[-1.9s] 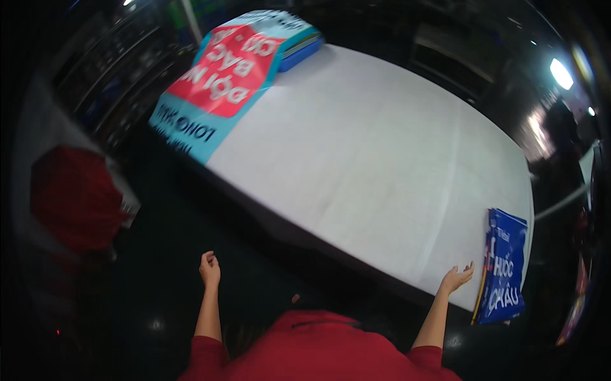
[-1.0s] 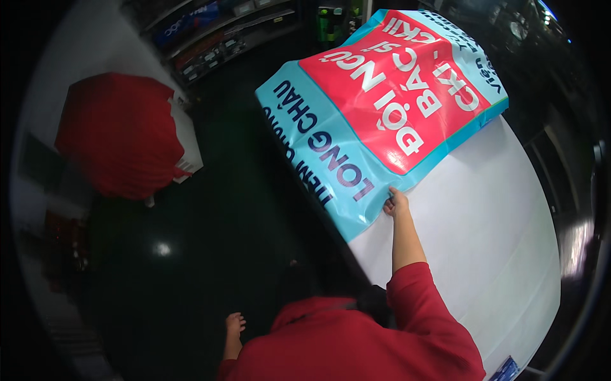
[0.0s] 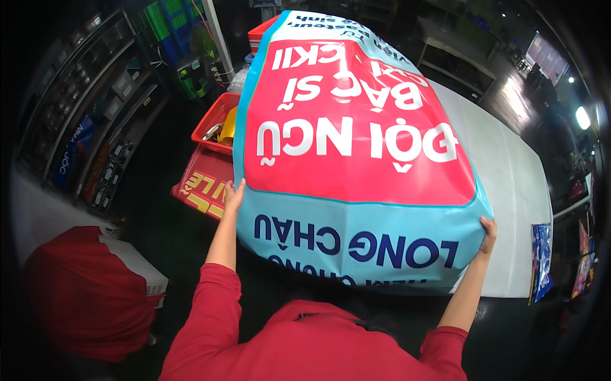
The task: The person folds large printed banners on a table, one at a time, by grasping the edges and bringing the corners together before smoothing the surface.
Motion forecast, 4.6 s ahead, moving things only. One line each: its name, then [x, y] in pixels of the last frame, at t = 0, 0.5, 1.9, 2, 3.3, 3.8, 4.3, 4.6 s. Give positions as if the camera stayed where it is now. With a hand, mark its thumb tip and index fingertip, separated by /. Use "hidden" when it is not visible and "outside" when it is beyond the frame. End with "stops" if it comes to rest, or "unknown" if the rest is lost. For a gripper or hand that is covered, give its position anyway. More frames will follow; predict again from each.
teal and pink printed banner: [348, 90] [349, 94] [351, 92] [353, 93] [349, 112] [305, 170] [267, 163] [261, 237]
left hand: [244, 179]/[230, 179] [251, 137]/[243, 139] [226, 43]/[232, 46] [229, 38]/[235, 42] [214, 43]/[235, 56] [222, 157]/[228, 162] [207, 124]/[210, 129] [169, 163]/[173, 169]
right hand: [483, 218]/[478, 207] [474, 216]/[471, 211] [440, 47]/[441, 53] [439, 48]/[441, 53] [392, 13]/[395, 23] [280, 127]/[294, 127] [232, 161]/[245, 166] [220, 348]/[244, 357]

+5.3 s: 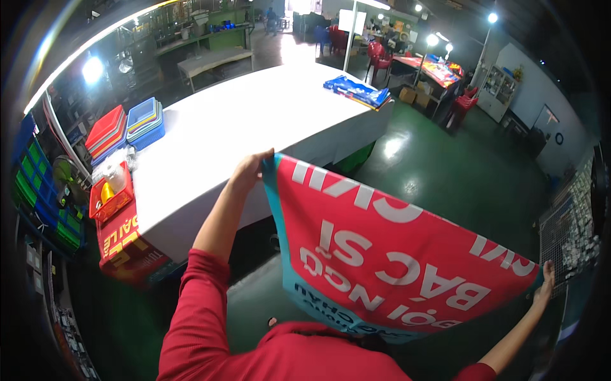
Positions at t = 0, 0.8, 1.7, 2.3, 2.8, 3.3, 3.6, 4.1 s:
teal and pink printed banner: [391, 243] [419, 210] [438, 222] [428, 213] [410, 196] [309, 54] [272, 66] [271, 91]
left hand: [269, 147]/[273, 153] [276, 116]/[282, 121] [432, 170]/[435, 157] [423, 141]/[423, 139] [407, 139]/[409, 141] [251, 38]/[254, 35] [180, 101]/[181, 101] [215, 122]/[210, 121]
right hand: [547, 260]/[549, 256] [544, 234]/[544, 227] [481, 179]/[483, 178] [466, 291]/[470, 288] [446, 305]/[449, 307] [375, 111]/[375, 105] [316, 88]/[311, 85] [308, 104]/[307, 104]

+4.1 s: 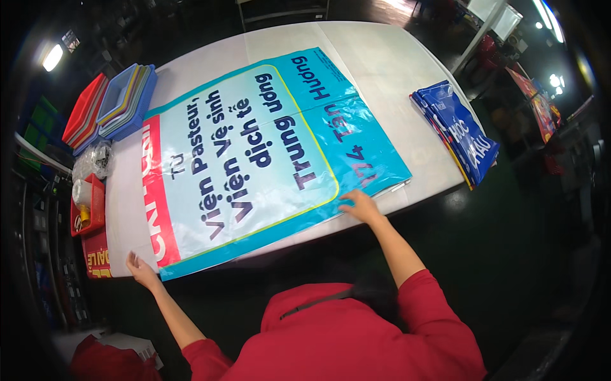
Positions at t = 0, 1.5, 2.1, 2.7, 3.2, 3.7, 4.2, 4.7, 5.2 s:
teal and pink printed banner: [267, 157] [173, 182] [117, 187] [130, 169] [151, 152] [155, 129] [146, 131] [163, 114] [238, 96]
left hand: [140, 256]/[134, 249] [169, 204]/[183, 198] [128, 220]/[135, 220] [134, 216]/[132, 219] [133, 169]/[129, 175] [88, 124]/[93, 125] [144, 205]/[149, 209] [143, 187]/[145, 192] [154, 155]/[159, 153]
right hand: [345, 203]/[346, 196] [167, 126]/[170, 105] [134, 213]/[132, 201] [192, 165]/[190, 155] [213, 133]/[227, 132] [197, 42]/[201, 48] [268, 172]/[271, 174] [261, 143]/[270, 161] [328, 152]/[334, 162]

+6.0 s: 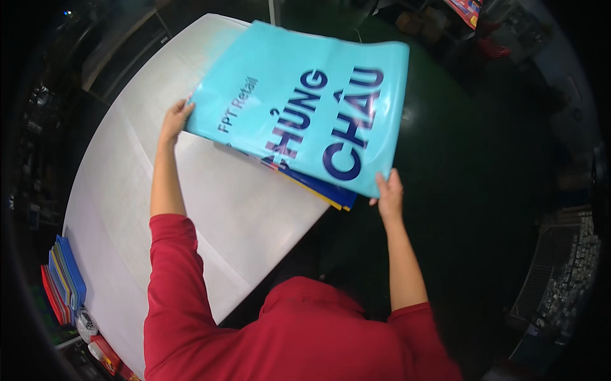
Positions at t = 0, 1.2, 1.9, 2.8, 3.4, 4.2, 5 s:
right hand: [378, 172]/[377, 175] [501, 129]/[501, 132] [519, 78]/[518, 79] [510, 8]/[510, 9] outside outside unknown

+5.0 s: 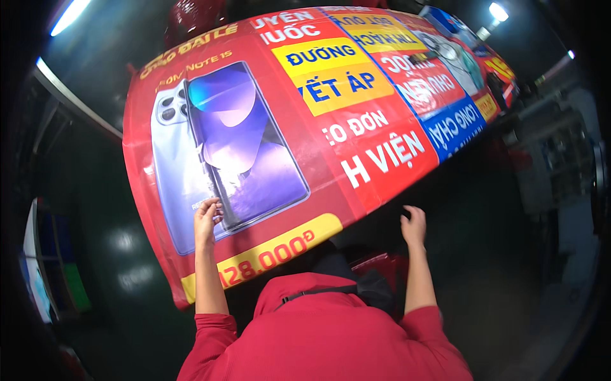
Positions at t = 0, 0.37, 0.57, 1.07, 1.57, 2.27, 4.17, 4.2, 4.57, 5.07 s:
red phone sale banner: [229, 148] [229, 148] [229, 163] [241, 163] [274, 156] [250, 152] [469, 202] [460, 210] [458, 207] [447, 201]
left hand: [212, 205]/[216, 201] [225, 229]/[226, 224] [222, 257]/[223, 251] [182, 247]/[180, 242] [161, 182]/[158, 182] [129, 167]/[137, 166] [510, 158]/[513, 150] [509, 154]/[512, 144] [498, 121]/[497, 115] [452, 224]/[459, 227]
right hand: [407, 219]/[410, 210] [333, 149]/[337, 146] [327, 148]/[333, 148] [356, 156]/[364, 157] [411, 185]/[413, 188] [363, 84]/[364, 87] unknown

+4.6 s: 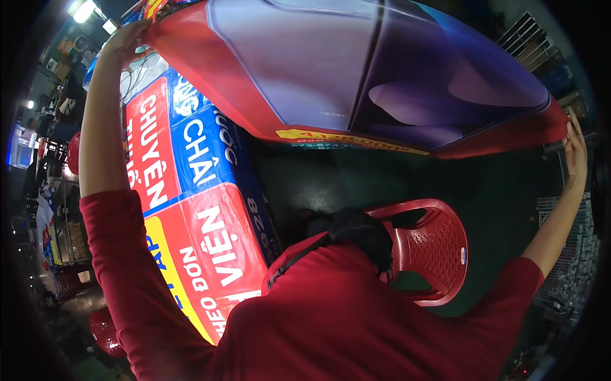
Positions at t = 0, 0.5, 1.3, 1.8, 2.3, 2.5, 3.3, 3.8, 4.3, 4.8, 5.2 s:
red phone sale banner: [368, 71] [376, 123] [390, 101] [128, 237] [220, 295] [227, 291] [220, 278] [221, 277] [235, 282] [238, 285] [247, 286]
left hand: [149, 19]/[151, 25] [414, 69]/[420, 44] outside [120, 354]/[104, 347] [336, 363]/[324, 366] [351, 358]/[334, 357] [277, 280]/[268, 277] [289, 229]/[281, 229] [305, 271]/[303, 273] [318, 333]/[319, 334] [310, 291]/[309, 288]
right hand: [570, 120]/[564, 111] [464, 57]/[468, 39] [475, 193]/[478, 180] [361, 108]/[347, 99] [279, 211]/[269, 222] [277, 209]/[267, 219] [232, 144]/[231, 135] [201, 164]/[199, 170] [248, 163]/[250, 155] [240, 130]/[244, 128] [215, 94]/[215, 102]

